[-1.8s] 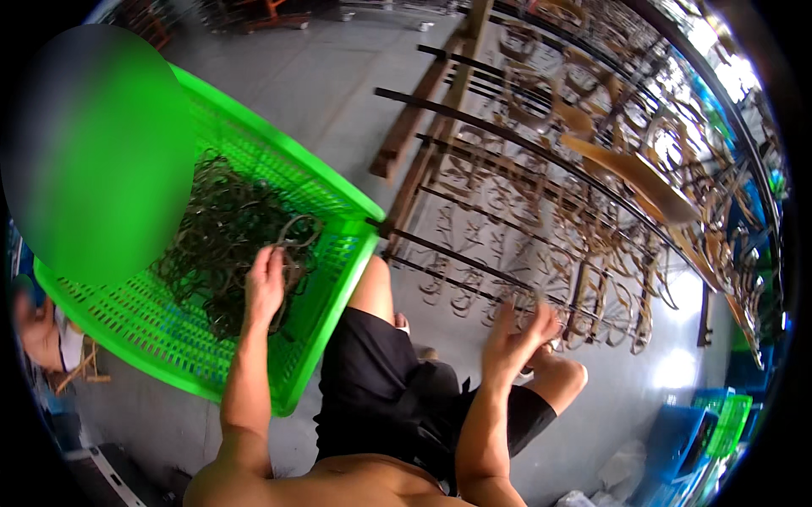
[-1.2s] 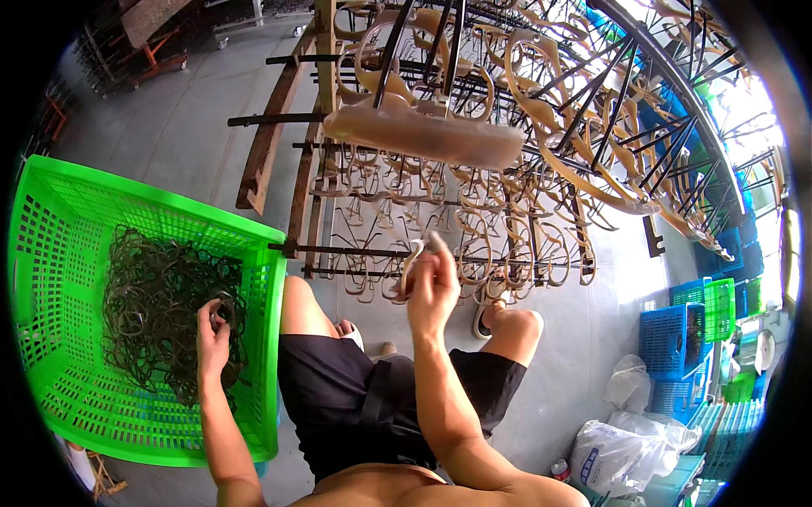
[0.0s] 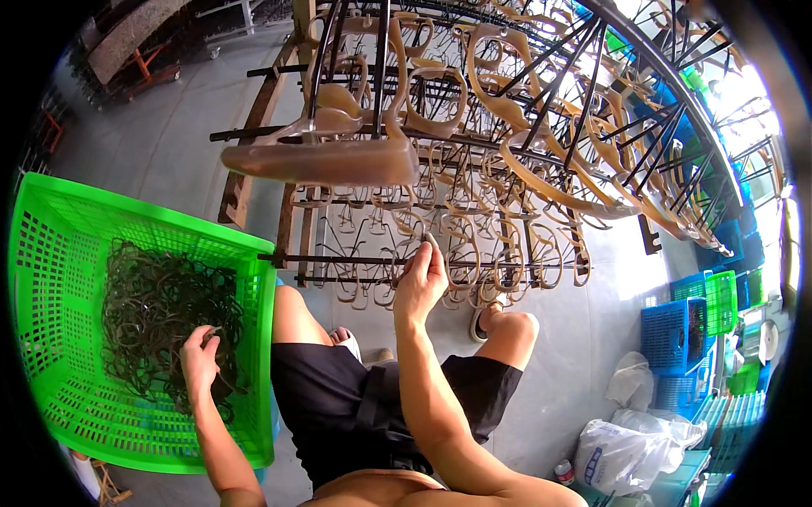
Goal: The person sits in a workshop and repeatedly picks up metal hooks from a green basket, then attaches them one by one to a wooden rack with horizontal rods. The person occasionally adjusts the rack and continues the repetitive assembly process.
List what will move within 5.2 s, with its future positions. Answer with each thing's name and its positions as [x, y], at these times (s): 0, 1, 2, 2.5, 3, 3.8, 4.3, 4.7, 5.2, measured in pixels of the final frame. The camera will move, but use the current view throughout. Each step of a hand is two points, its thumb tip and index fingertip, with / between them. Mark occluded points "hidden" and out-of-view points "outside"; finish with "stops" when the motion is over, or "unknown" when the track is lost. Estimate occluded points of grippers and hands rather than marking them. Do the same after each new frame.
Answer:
translucent brown eyeglass frame: [416, 243] [392, 236] [379, 256] stops
translucent brown eyeglass frame: hidden [230, 296] [234, 300] [250, 308] [280, 302] [369, 245] [363, 243] [359, 242] [338, 240]
translucent brown eyeglass frame: hidden hidden [232, 301] [240, 313] [231, 284] [237, 303] [238, 304] [241, 304] [232, 296]
left hand: [215, 339]/[212, 330] [208, 318]/[208, 310] [203, 317]/[216, 310] [251, 334]/[220, 311] [270, 315]/[267, 318] [236, 312]/[242, 332] [238, 316]/[244, 335] [239, 315]/[245, 334] [233, 313]/[244, 323]
right hand: [428, 243]/[421, 237] [415, 239]/[411, 244] [401, 265]/[422, 247] [279, 302]/[269, 303] [310, 303]/[307, 303] [377, 235]/[380, 231] [372, 240]/[373, 234] [365, 244]/[365, 236] [338, 247]/[342, 242]

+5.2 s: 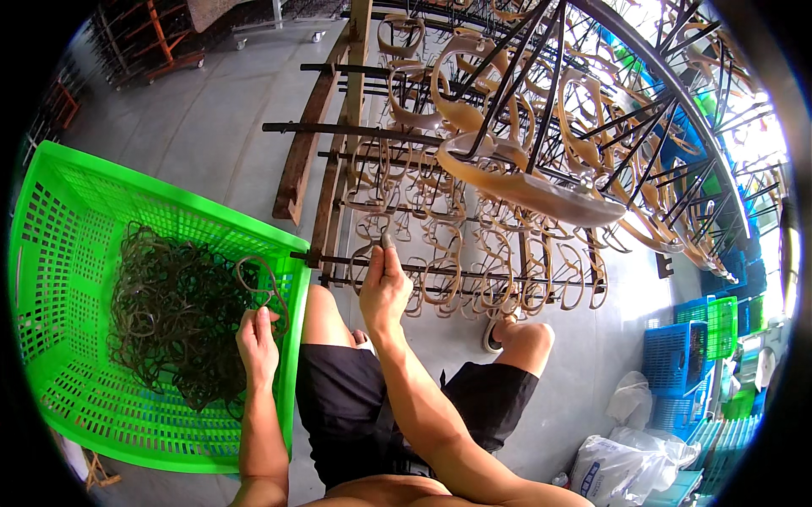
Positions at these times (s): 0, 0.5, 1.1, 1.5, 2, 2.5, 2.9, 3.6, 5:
translucent brown eyeglass frame: [376, 243] [376, 242] [371, 287] hidden hidden hidden hidden hidden hidden
translucent brown eyeglass frame: [261, 292] [267, 293] [285, 327] [567, 311] [580, 280] [579, 279] [580, 275] [580, 277] [586, 279]
translucent brown eyeglass frame: hidden hidden [255, 326] [368, 346] [403, 375] [387, 357] [390, 354] [464, 358] [548, 271]
left hand: [262, 310]/[270, 320] [266, 307]/[273, 320] [288, 355]/[294, 364] [349, 372]/[351, 355] [373, 370]/[375, 338] [370, 361]/[377, 341] [373, 360]/[380, 338] [441, 349]/[443, 339] [238, 312]/[231, 310]
right hand: [378, 250]/[380, 246] [382, 251]/[384, 247] [377, 344]/[383, 332] [559, 333]/[556, 325] [591, 283]/[588, 278] [590, 283]/[588, 278] [588, 281]/[584, 275] [588, 282]/[588, 277] [565, 278]/[558, 273]

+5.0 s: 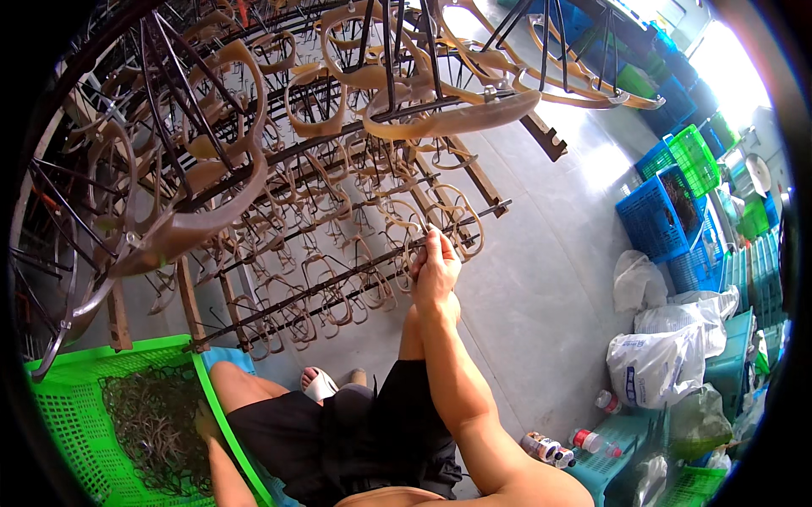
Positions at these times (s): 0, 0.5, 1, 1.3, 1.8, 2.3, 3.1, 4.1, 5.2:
translucent brown eyeglass frame: [409, 236] [409, 236] [405, 235] [386, 241] [398, 236] hidden hidden hidden hidden
translucent brown eyeglass frame: hidden hidden hidden hidden [158, 416] [239, 378] [354, 259] [348, 256] [313, 280]
translucent brown eyeglass frame: hidden hidden hidden hidden [184, 439] [272, 444] [302, 444] [293, 431] [250, 418]
left hand: [207, 404]/[204, 404] [199, 410]/[203, 413] [189, 414]/[193, 421] [184, 408]/[191, 415] [155, 424]/[158, 418] [245, 430]/[254, 417] [269, 426]/[264, 415] [246, 408]/[239, 399] [223, 413]/[221, 409]
right hand: [434, 232]/[423, 231] [432, 237]/[422, 233] [427, 238]/[419, 231] [402, 250]/[403, 237] [416, 237]/[416, 228] [268, 399]/[268, 362] [380, 261]/[372, 249] [369, 258]/[366, 248] [332, 278]/[327, 271]

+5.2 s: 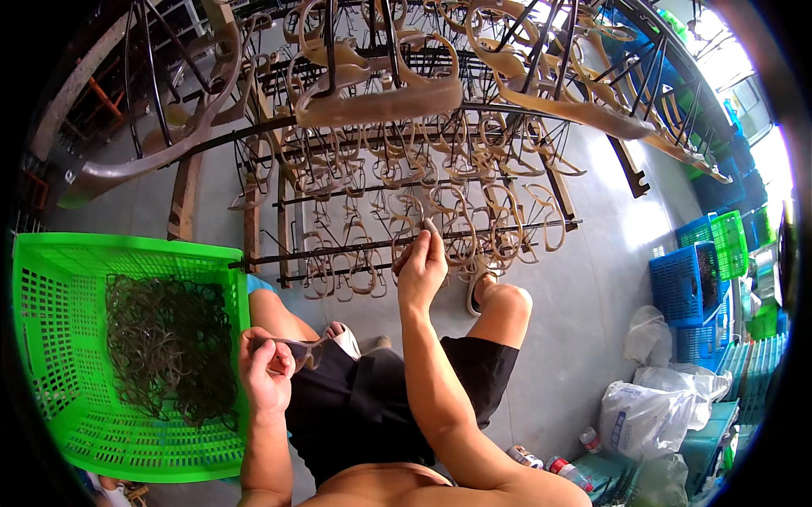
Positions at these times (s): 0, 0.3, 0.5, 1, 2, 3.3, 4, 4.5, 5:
translucent brown eyeglass frame: [409, 231] [404, 229] [402, 227] [399, 228] [388, 242] hidden hidden hidden hidden
translucent brown eyeglass frame: [297, 352] [300, 348] [300, 346] [299, 346] [297, 338] hidden [352, 252] hidden hidden
translucent brown eyeglass frame: hidden hidden hidden hidden hidden hidden [210, 330] [196, 346] [284, 304]
translucent brown eyeglass frame: hidden hidden hidden hidden hidden hidden hidden [211, 361] [264, 318]
left hand: [267, 341]/[265, 336] [275, 339]/[273, 332] [276, 337]/[273, 331] [276, 337]/[273, 332] [253, 304]/[269, 309] [223, 335]/[225, 333] [214, 337]/[201, 326] [181, 337]/[182, 310] [276, 330]/[249, 302]
right hand: [426, 234]/[419, 227] [421, 234]/[411, 228] [419, 233]/[409, 229] [414, 229]/[402, 227] [324, 354]/[318, 328] [352, 248]/[352, 238] [360, 250]/[363, 237] [249, 358]/[240, 339] [300, 301]/[306, 269]

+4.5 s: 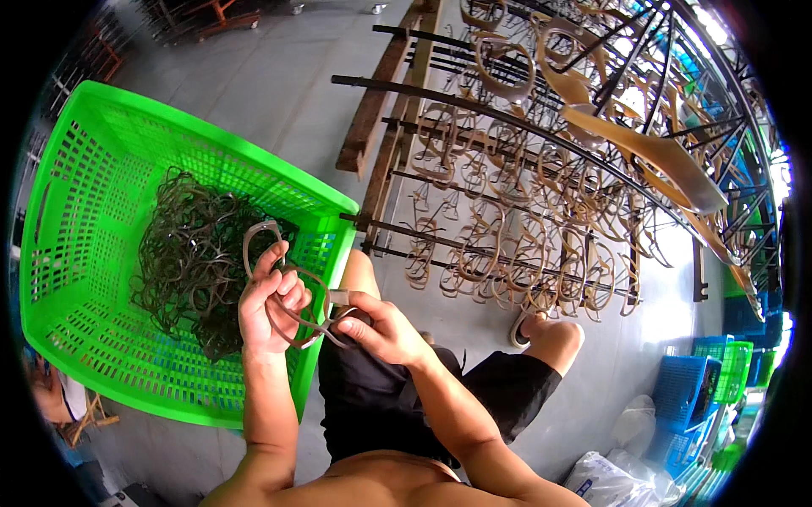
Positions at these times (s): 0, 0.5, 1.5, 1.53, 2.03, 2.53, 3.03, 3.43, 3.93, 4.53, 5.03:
translucent brown eyeglass frame: [289, 289] [416, 282] [421, 231] [420, 231] [418, 230] [404, 224] [399, 224] [408, 223] [418, 224] hidden hidden
translucent brown eyeglass frame: [298, 311] [388, 287] [398, 234] [397, 234] [393, 235] [378, 232] [375, 238] [386, 250] [404, 296] [450, 258] [456, 262]
left hand: [272, 273]/[281, 244] [395, 303]/[378, 266] [412, 240]/[400, 218] [411, 241]/[399, 218] [405, 237]/[394, 218] [387, 231]/[379, 220] [386, 233]/[374, 224] [400, 229]/[392, 222] [414, 301]/[400, 274] [451, 283]/[440, 260] [456, 287]/[450, 258]
right hand: [347, 321]/[339, 297] [430, 284]/[443, 254] [440, 239]/[448, 231] [440, 238]/[447, 230] [437, 234]/[444, 222] [415, 233]/[415, 225] [411, 240]/[413, 230] [420, 241]/[422, 235] [479, 262]/[494, 246] [479, 253]/[477, 247] [481, 254]/[475, 245]

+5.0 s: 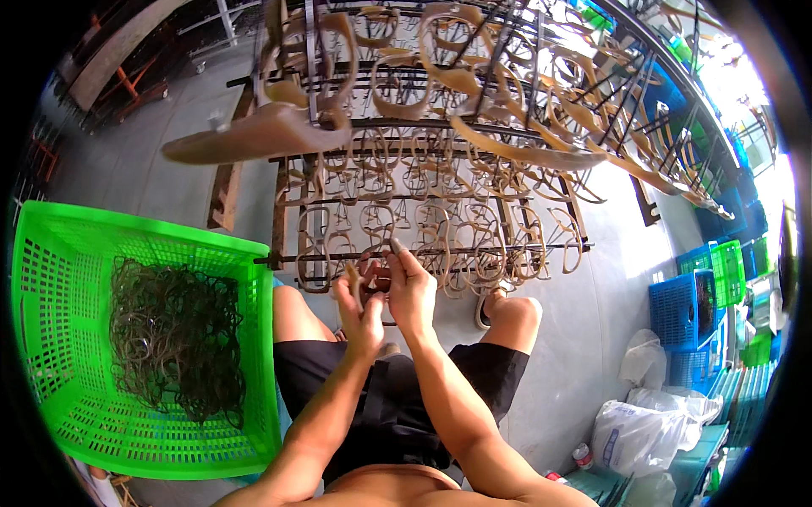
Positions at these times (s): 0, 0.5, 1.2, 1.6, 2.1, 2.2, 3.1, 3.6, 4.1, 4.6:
translucent brown eyeglass frame: [368, 274] [361, 261] [358, 256] [357, 251] hidden hidden hidden hidden hidden hidden
wooden rack with horizontal rods: [416, 139] [416, 139] [416, 139] [416, 139] [416, 139] [416, 139] [416, 139] [416, 139] [462, 118] [490, 50]
left hand: [376, 297]/[360, 272] [365, 282]/[351, 270] [358, 268]/[349, 263] [354, 255]/[341, 258] [232, 274]/[214, 269] [171, 223]/[152, 212] [231, 168]/[211, 164] [213, 192]/[190, 193] [254, 200]/[238, 177] [315, 64]/[304, 57]
right hand: [389, 258]/[382, 251] [386, 259]/[384, 255] [384, 256]/[382, 252] [383, 262]/[384, 246] [619, 252]/[622, 240] [644, 204]/[653, 192] [645, 207]/[645, 202] [642, 207]/[645, 194] [635, 204]/[647, 184] [634, 167]/[629, 156]

